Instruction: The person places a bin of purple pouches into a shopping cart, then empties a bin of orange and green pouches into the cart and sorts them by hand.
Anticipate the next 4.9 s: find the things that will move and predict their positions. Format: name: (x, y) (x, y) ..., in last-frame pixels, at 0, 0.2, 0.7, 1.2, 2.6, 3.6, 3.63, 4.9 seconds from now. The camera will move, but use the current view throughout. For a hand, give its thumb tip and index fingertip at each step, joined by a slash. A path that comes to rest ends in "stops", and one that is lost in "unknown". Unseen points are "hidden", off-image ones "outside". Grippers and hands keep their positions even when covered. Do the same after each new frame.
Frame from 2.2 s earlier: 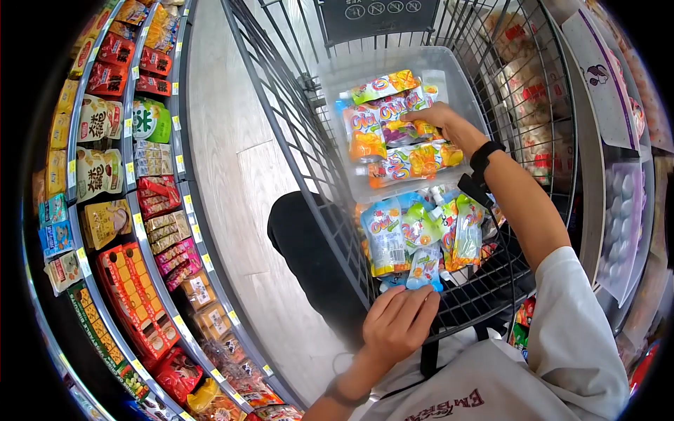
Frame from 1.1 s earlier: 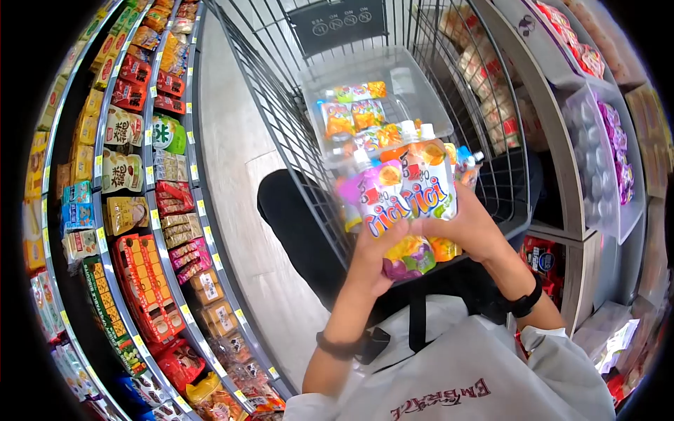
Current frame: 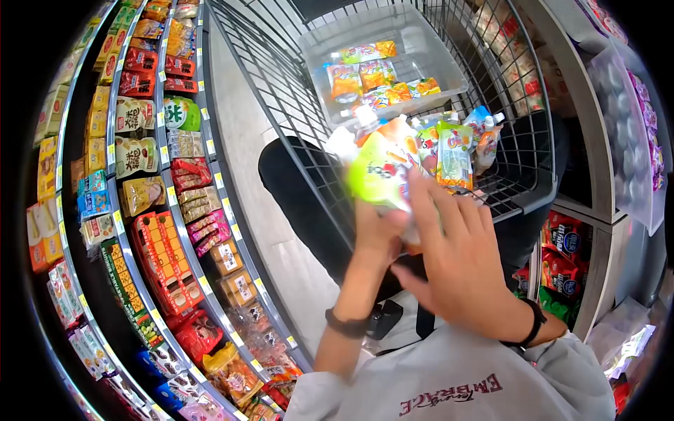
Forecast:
bunch of purple, orange and green jelly pouches: (384, 179) (372, 209) (382, 211) (397, 207) (426, 196) (430, 198) (430, 196) (414, 165)
left hand: (402, 206)/(393, 143) (318, 198)/(387, 140) (341, 213)/(387, 136) (376, 210)/(396, 159) (409, 205)/(392, 150) (415, 205)/(389, 132) (414, 203)/(389, 132) (340, 173)/(356, 154)
right hand: (409, 256)/(414, 178) (409, 290)/(403, 224) (405, 269)/(418, 215) (406, 263)/(426, 197) (458, 213)/(463, 162) (456, 212)/(465, 162) (456, 211)/(464, 161) (388, 84)/(405, 64)

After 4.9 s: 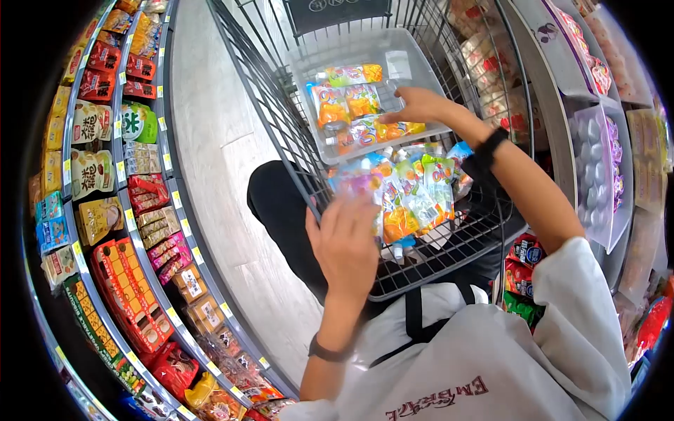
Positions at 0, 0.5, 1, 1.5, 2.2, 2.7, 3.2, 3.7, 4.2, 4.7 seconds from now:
blue jelly pouch: (379, 136) (379, 138) (372, 135) (373, 115) (423, 230) (495, 215) (421, 215) (440, 229) (395, 277) (407, 276)
green jelly pouch: hidden (387, 132) (380, 128) (373, 102) (381, 201) (370, 200) (362, 163) (406, 164) (410, 226) (426, 215)
orange jelly pouch: (377, 132) (375, 134) (368, 133) (365, 111) (392, 228) (383, 223) (383, 225) (403, 197) (425, 257) (433, 254)
left hand: (355, 221)/(374, 204) (364, 220)/(373, 210) (371, 222)/(375, 211) (370, 221)/(375, 210) (407, 238)/(386, 198) (415, 226)/(378, 198) (373, 217)/(398, 182) (490, 258)/(429, 204) (417, 278)/(459, 205) (440, 293)/(446, 208)
right hand: (385, 118)/(398, 95) (376, 135)/(392, 121) (368, 131)/(382, 131) (375, 113)/(382, 102) (446, 305)/(460, 215) (512, 244)/(512, 220) (450, 254)/(460, 200) (453, 267)/(476, 226) (470, 287)/(494, 277) (493, 260)/(507, 251)

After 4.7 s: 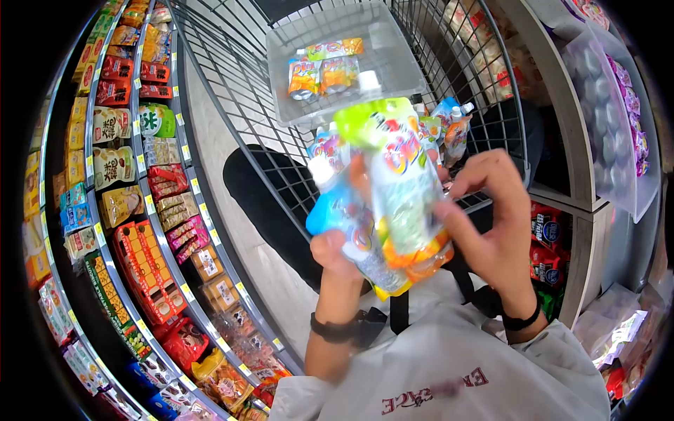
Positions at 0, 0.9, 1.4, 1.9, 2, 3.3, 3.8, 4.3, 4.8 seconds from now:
blue jelly pouch: (356, 234) (348, 233) (332, 223) (340, 147) (340, 147) (340, 147) (340, 147) hidden hidden
green jelly pouch: (398, 174) (423, 141) (423, 141) (423, 141) (423, 141) hidden hidden hidden hidden
orange jelly pouch: (405, 216) (394, 201) (391, 154) stops
green jelly pouch: (334, 49) (334, 49) (334, 49) (334, 49) (334, 49) (335, 61) (354, 41) (307, 62) (303, 66)
purple jelly pouch: hidden hidden hidden hidden hidden hidden (345, 65) (307, 84) (303, 85)
orange jelly pouch: (339, 75) (339, 75) (339, 75) (339, 75) (339, 75) (324, 71) (330, 49) (293, 71) (281, 72)
orange jelly pouch: (304, 79) (304, 79) (304, 79) (304, 79) (304, 79) (304, 79) (304, 79) (298, 76) (291, 73)
blue jelly pouch: hidden hidden hidden hidden hidden (296, 77) (296, 77) (288, 76) (280, 75)
left hand: (334, 233)/(374, 144) (323, 219)/(393, 134) (304, 222)/(356, 121) (327, 160)/(308, 121) (288, 150)/(271, 116) (284, 156)/(278, 125) (286, 153)/(276, 127) (286, 154)/(282, 126) (289, 155)/(287, 132)
right hand: (440, 205)/(459, 191) (445, 198)/(450, 174) (423, 196)/(426, 169) (397, 91)/(404, 73) (366, 64)/(370, 48) (319, 51)/(328, 62) (333, 36)/(337, 50) (310, 70)/(304, 58) (287, 50)/(284, 72)

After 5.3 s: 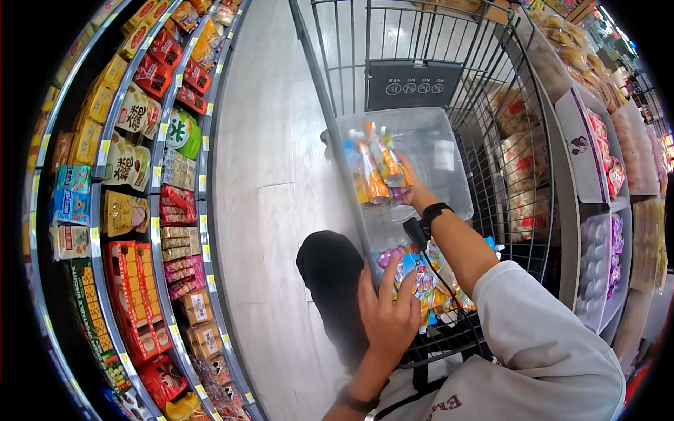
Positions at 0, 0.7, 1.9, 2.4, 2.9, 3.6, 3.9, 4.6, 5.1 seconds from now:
green jelly pouch: (396, 160) (503, 188) (525, 266) (480, 282) (479, 287) (474, 262) stops
purple jelly pouch: (392, 179) (500, 221) (457, 309) (436, 330) (404, 323) (471, 331) (475, 322) (477, 310) (489, 303)
orange jelly pouch: (384, 160) (502, 202) (424, 311) (400, 327) (363, 320) (427, 329) (436, 328) (473, 306) (507, 300)
orange jelly pouch: (372, 174) (478, 218) hidden hidden hidden hidden hidden (448, 317) (429, 324)
blue jelly pouch: (356, 171) (451, 202) hidden (436, 289) (408, 280) (445, 266) (453, 267) (435, 278) (450, 280)
left hand: (406, 290)/(411, 273) (491, 300)/(452, 254) (410, 321)/(432, 295) (395, 341)/(413, 304) (362, 335)/(380, 306) (422, 346)/(427, 310) (435, 344)/(439, 312) (470, 324)/(439, 288) (432, 322)/(424, 298)
right hand: (394, 147)/(370, 157) (518, 186)/(483, 183) (559, 274)/(535, 261) (497, 300)/(498, 287) (502, 300)/(498, 289) (493, 332)/(496, 299) (483, 320)/(484, 299) (468, 334)/(478, 281) (511, 284)/(490, 283)

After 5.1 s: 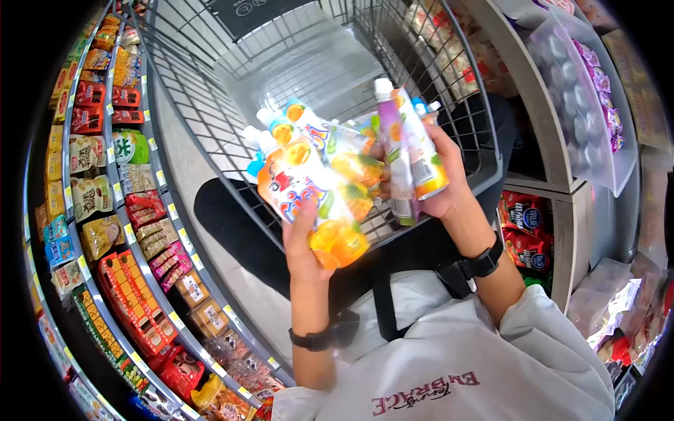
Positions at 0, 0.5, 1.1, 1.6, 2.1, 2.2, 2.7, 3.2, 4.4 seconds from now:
purple jelly pouch: (396, 158) (456, 178) (472, 187) (476, 187) (477, 199) (479, 199) (480, 199) (482, 208) (413, 150)
orange jelly pouch: (421, 145) (459, 113) (467, 118) (473, 120) (476, 137) (478, 137) (481, 138) (481, 155) (413, 124)
orange jelly pouch: (311, 205) (315, 209) (314, 209) (312, 210) (310, 209) (310, 209) (312, 210) (314, 213) (393, 179)
blue jelly pouch: (332, 145) (341, 151) (337, 151) (337, 154) (333, 154) (333, 154) (335, 155) (335, 157) (348, 131)
blue jelly pouch: (314, 168) (324, 170) (326, 179) (326, 182) (322, 185) (322, 184) (326, 186) (328, 188) (376, 146)
left hand: (304, 199)/(303, 177) (306, 203)/(309, 180) (302, 205)/(308, 182) (298, 207)/(309, 185) (296, 208)/(305, 186) (295, 208)/(305, 185) (298, 209)/(306, 185) (307, 212)/(306, 188) (356, 203)/(338, 148)
right hand: (419, 121)/(384, 130) (478, 132)/(408, 129) (477, 144)/(411, 137) (477, 148)/(415, 141) (503, 165)/(408, 163) (506, 167)/(409, 163) (509, 178)/(412, 163) (505, 186)/(406, 181) (359, 168)/(369, 128)

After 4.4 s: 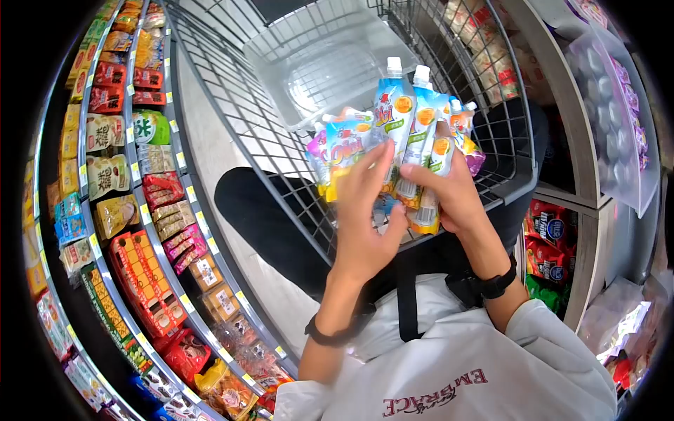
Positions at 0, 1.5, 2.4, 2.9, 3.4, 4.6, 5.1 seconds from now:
orange jelly pouch: (434, 179) (436, 198) (377, 199) (429, 186) (434, 163) (338, 48) (297, 78)
blue jelly pouch: (392, 124) (363, 171) (314, 165) (322, 173) (334, 176) (276, 187) (296, 201)
blue jelly pouch: (419, 142) (423, 163) hidden hidden hidden (309, 41) (280, 75)
left hand: (396, 201)/(382, 141) (379, 186)/(337, 134) (340, 184)/(337, 150) (326, 193)/(357, 158) (345, 194)/(347, 154) (288, 193)/(297, 158) (308, 212)/(309, 170)
right hand: (402, 164)/(411, 123) (414, 202)/(398, 145) (387, 203)/(374, 139) (467, 120)/(393, 128) (458, 127)/(414, 113) (316, 40)/(324, 47) (284, 73)/(295, 70)

